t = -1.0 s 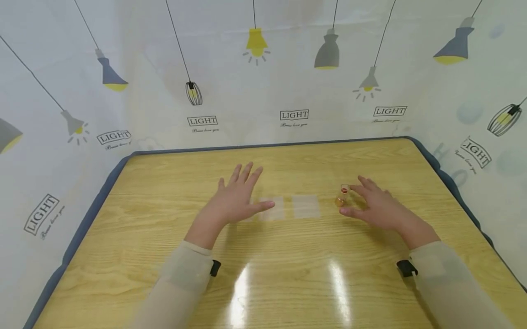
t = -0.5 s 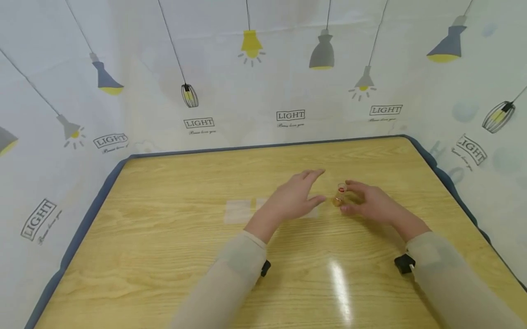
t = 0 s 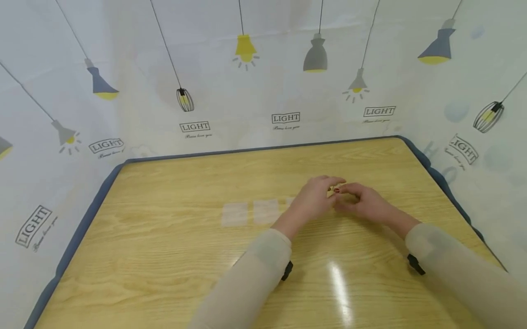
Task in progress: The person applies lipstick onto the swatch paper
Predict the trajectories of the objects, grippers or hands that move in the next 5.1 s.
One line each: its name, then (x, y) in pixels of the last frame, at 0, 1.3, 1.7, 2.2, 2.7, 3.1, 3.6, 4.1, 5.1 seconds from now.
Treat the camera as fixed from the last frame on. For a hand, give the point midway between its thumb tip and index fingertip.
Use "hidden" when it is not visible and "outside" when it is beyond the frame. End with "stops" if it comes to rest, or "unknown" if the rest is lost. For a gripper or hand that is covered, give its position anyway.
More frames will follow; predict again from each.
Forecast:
red lipstick in a metallic tube: (337, 193) (324, 179) (303, 189) (291, 198) (301, 195) (303, 194) (303, 194) (303, 193) (292, 194)
clear plastic lipstick cap: (336, 189) (313, 178) (291, 187) (278, 197) (254, 197) (211, 202) (191, 220) (191, 223) (194, 226)
left hand: (340, 187) (311, 175) (294, 185) (282, 195) (259, 194) (222, 198) (202, 214) (204, 221) (274, 193)
right hand: (331, 197) (321, 179) (303, 188) (291, 198) (300, 196) (302, 194) (302, 194) (303, 194) (292, 193)

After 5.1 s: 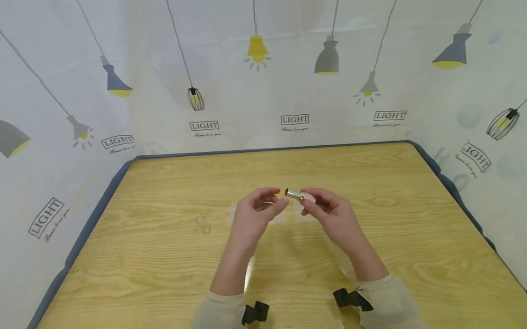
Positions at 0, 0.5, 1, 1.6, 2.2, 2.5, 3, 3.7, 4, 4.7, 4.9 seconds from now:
left hand: (283, 193) (291, 195) (293, 191) (294, 192) (292, 197) (296, 194) (293, 194) (291, 195) (291, 193) stops

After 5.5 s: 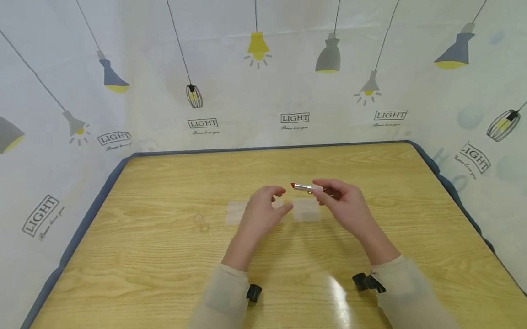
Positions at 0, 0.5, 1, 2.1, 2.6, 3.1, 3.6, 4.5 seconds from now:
red lipstick in a metallic tube: (307, 188) (310, 200) (308, 207) (305, 213) (304, 213) (307, 210) (309, 209) (315, 205)
left hand: (290, 197) (295, 205) stops
right hand: (311, 186) (311, 199) (309, 206) (304, 212) (302, 213) (305, 210) (305, 209) (311, 206)

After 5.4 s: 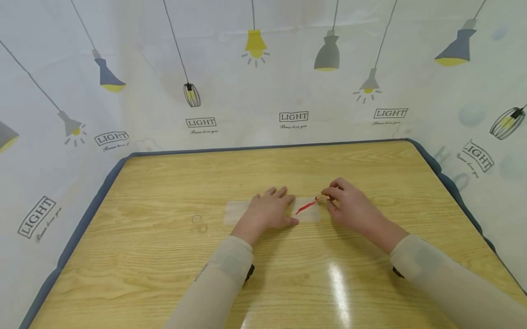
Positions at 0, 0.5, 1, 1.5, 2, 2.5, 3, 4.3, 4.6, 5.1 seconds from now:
red lipstick in a metallic tube: (324, 198) (327, 193) (320, 190) (299, 194) (275, 209) (270, 215) (268, 217) (283, 204) (285, 203) (288, 198)
left hand: (296, 206) (292, 203) (278, 208) (276, 232) (274, 247) (273, 249) unknown
right hand: (323, 197) (326, 193) (319, 190) (299, 195) (276, 208) (269, 214) (269, 215) (284, 202) (287, 202) (289, 197)

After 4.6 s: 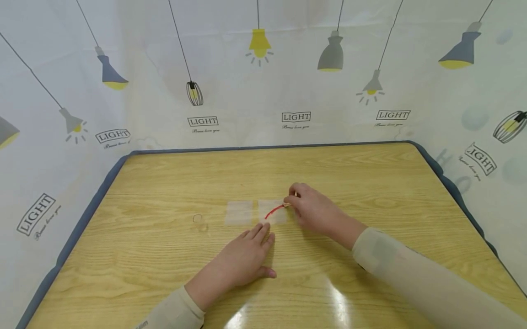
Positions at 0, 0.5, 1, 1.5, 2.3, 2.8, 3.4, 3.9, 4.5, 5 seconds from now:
red lipstick in a metallic tube: (287, 203) (290, 199) (294, 196) (289, 194) (266, 196) (246, 203) (231, 212) (232, 213) (248, 213) (251, 213)
left hand: (275, 250) (275, 249) (275, 249) (271, 249) (251, 240) (245, 243) stops
right hand: (289, 203) (291, 198) (295, 194) (290, 193) (267, 195) (247, 200) (233, 209) (235, 210) (249, 210) (254, 210)

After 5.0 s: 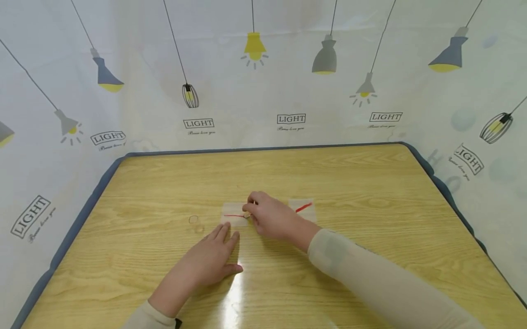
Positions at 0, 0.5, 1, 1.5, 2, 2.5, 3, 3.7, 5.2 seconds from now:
red lipstick in a metallic tube: (247, 214) (247, 214) (248, 211) (252, 206) (261, 204) (274, 204) (282, 201) stops
right hand: (249, 211) (250, 211) (251, 208) (255, 203) (266, 200) (280, 205) (288, 206) stops

